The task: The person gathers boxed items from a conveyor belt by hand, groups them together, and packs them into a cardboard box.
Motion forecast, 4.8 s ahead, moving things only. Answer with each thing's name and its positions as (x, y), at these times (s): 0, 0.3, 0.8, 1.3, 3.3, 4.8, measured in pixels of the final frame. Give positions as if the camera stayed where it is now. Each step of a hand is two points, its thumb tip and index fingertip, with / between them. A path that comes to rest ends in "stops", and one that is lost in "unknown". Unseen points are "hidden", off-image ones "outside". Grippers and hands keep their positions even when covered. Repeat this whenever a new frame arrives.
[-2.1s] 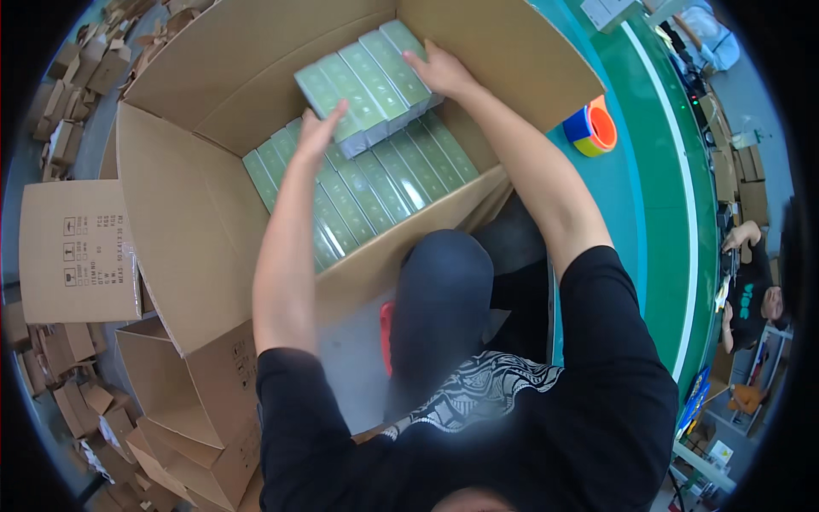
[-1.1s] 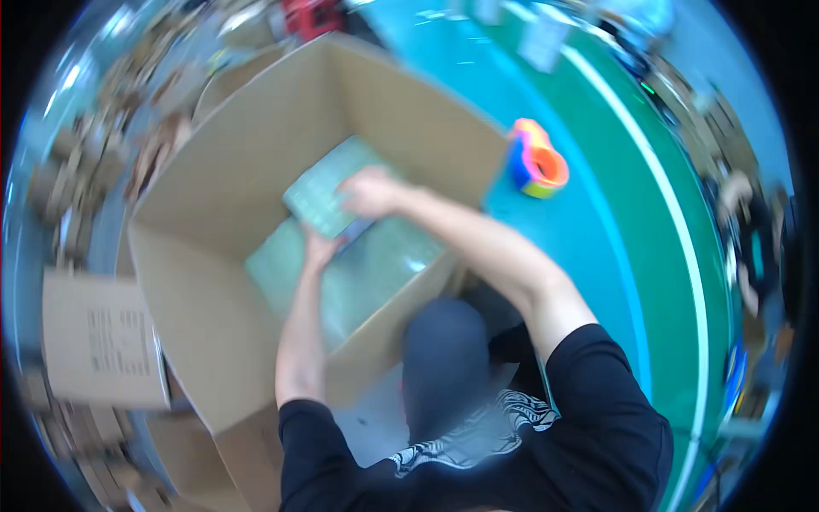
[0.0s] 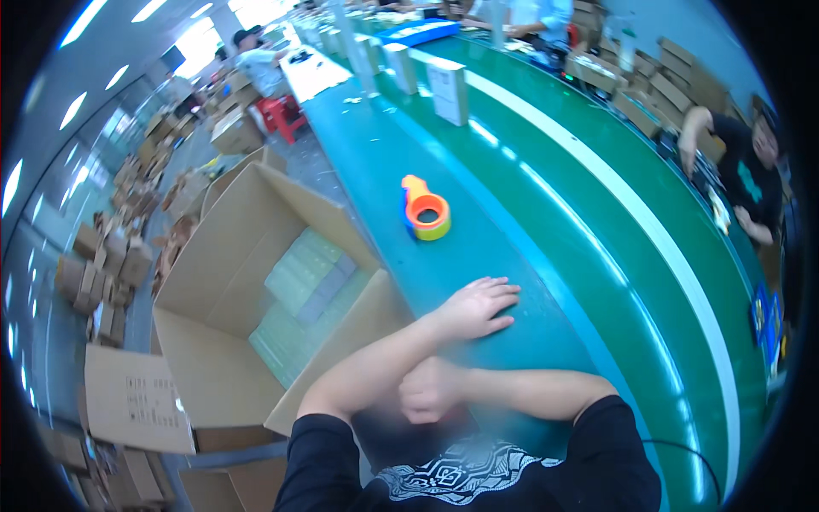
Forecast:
green and white product box: (448, 91) (448, 91) (448, 91) (448, 91) (448, 91) (546, 190)
green and white product box: (402, 68) (402, 68) (402, 68) (402, 68) (402, 68) (433, 94)
left hand: (511, 321)/(516, 298) (513, 313)/(513, 303) (512, 313)/(503, 308) (511, 315)/(500, 311) (508, 309)/(495, 310) (432, 53)/(420, 41)
right hand: (407, 405)/(415, 400) (399, 399)/(412, 393) (397, 399)/(414, 395) (396, 401)/(416, 396) (397, 401)/(422, 398) (562, 175)/(575, 146)

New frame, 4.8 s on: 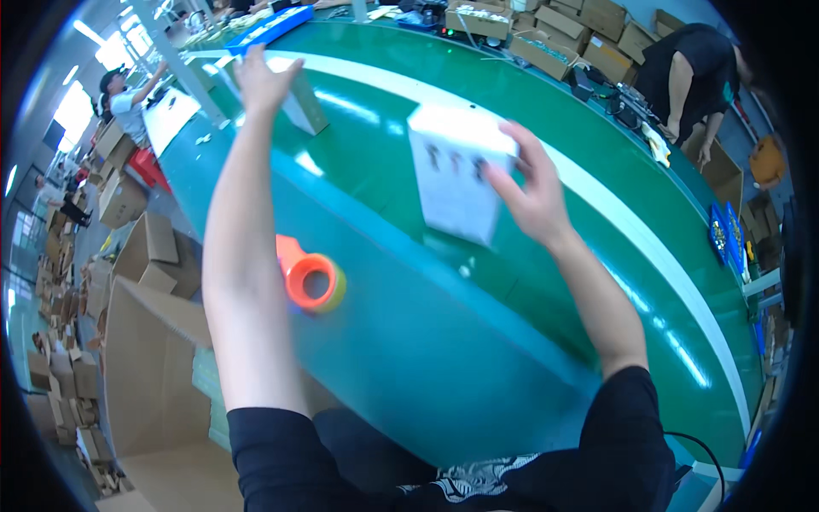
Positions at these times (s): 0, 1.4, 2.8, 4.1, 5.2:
green and white product box: (459, 174) (526, 419) (491, 413) (535, 415) hidden
green and white product box: (298, 99) outside (547, 459) outside hidden
left hand: (280, 51)/(263, 41) (484, 371)/(497, 349) (446, 349)/(465, 347) (486, 358)/(501, 347) unknown
right hand: (486, 177)/(497, 130) (534, 359)/(501, 350) (517, 353)/(495, 344) (543, 357)/(513, 345) unknown

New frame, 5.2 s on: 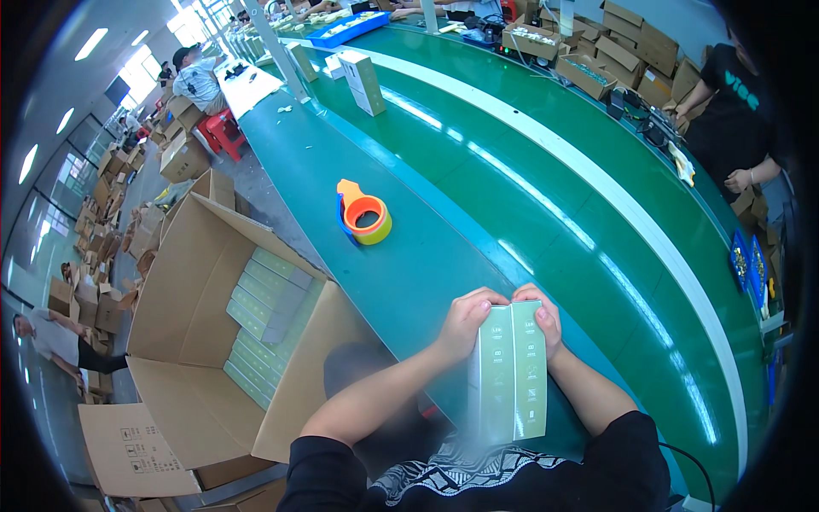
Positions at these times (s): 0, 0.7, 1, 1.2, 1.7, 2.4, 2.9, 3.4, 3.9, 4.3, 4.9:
green and white product box: hidden (528, 369) (529, 369) (503, 365) (474, 340) (483, 344) (492, 347) (534, 354) (537, 347) (526, 352) (513, 364)
green and white product box: hidden (492, 373) (493, 371) (469, 370) (443, 340) (451, 342) (458, 344) (494, 353) (500, 344) (492, 346) (478, 358)
green and white product box: (362, 82) (362, 82) (362, 82) (362, 82) (362, 82) (362, 82) (362, 82) (362, 82) (362, 82) (362, 82) (430, 121)

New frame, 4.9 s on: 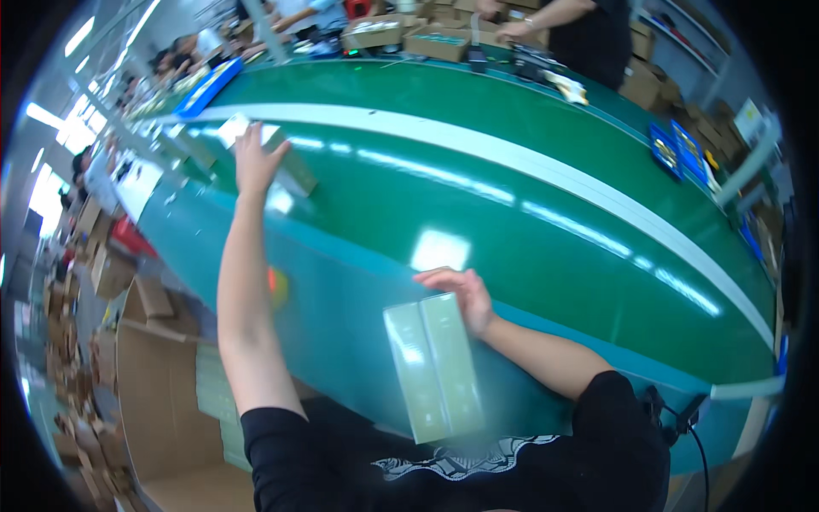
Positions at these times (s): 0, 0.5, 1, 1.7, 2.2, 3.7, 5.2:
green and white product box: (453, 364) (461, 352) (463, 358) (459, 355) (463, 360) (437, 360) (449, 368)
green and white product box: (287, 163) (322, 328) (388, 379) (390, 384) (387, 394) hidden (375, 347)
green and white product box: (233, 129) (233, 129) (233, 129) (233, 129) (233, 129) (233, 129) (298, 129)
left hand: (292, 134)/(263, 112) (294, 270)/(296, 244) (396, 322)/(389, 293) (431, 339)/(414, 288) (432, 346)/(417, 296) (252, 144)/(247, 140) (313, 139)/(301, 123)
right hand: (476, 265)/(430, 279) (462, 262)/(421, 278) (453, 278)/(425, 295) (451, 275)/(423, 291) (453, 281)/(424, 294) (419, 270)/(394, 307) (442, 284)/(419, 310)

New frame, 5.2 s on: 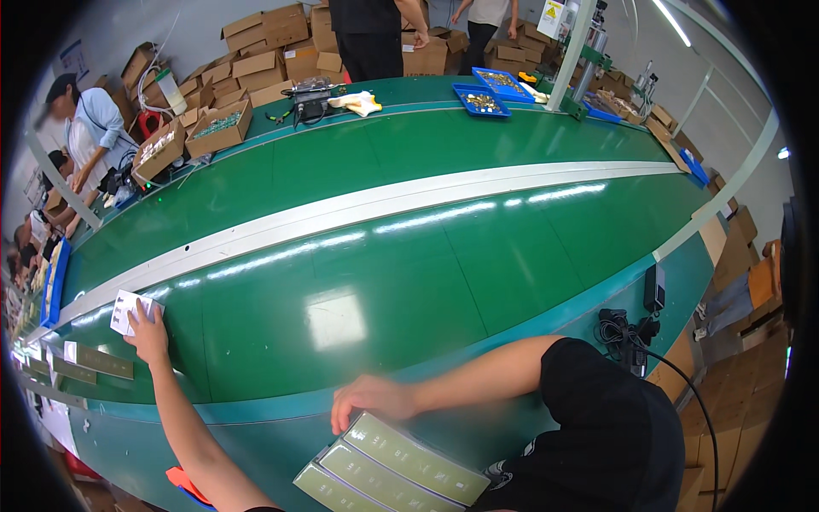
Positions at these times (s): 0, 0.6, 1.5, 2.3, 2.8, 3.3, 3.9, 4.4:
green and white product box: (417, 458) (415, 458) (423, 441) (422, 441) (418, 442) (412, 452) (410, 443) (408, 446)
green and white product box: (343, 494) (366, 509) (369, 497) (370, 495) (368, 498) (374, 504) (378, 500) (366, 499)
green and white product box: (134, 314) (144, 353) outside outside outside outside outside outside
left hand: (155, 309)/(136, 298) (143, 354)/(134, 347) outside/(291, 498) (305, 486)/(298, 476) (317, 467)/(290, 451) (328, 472)/(308, 462) (353, 473)/(299, 444) (132, 342)/(101, 332)
right hand: (350, 399)/(349, 429) (350, 396)/(346, 426) (361, 383)/(342, 411) (356, 386)/(342, 415) (351, 387)/(342, 414) (346, 401)/(337, 420) stops

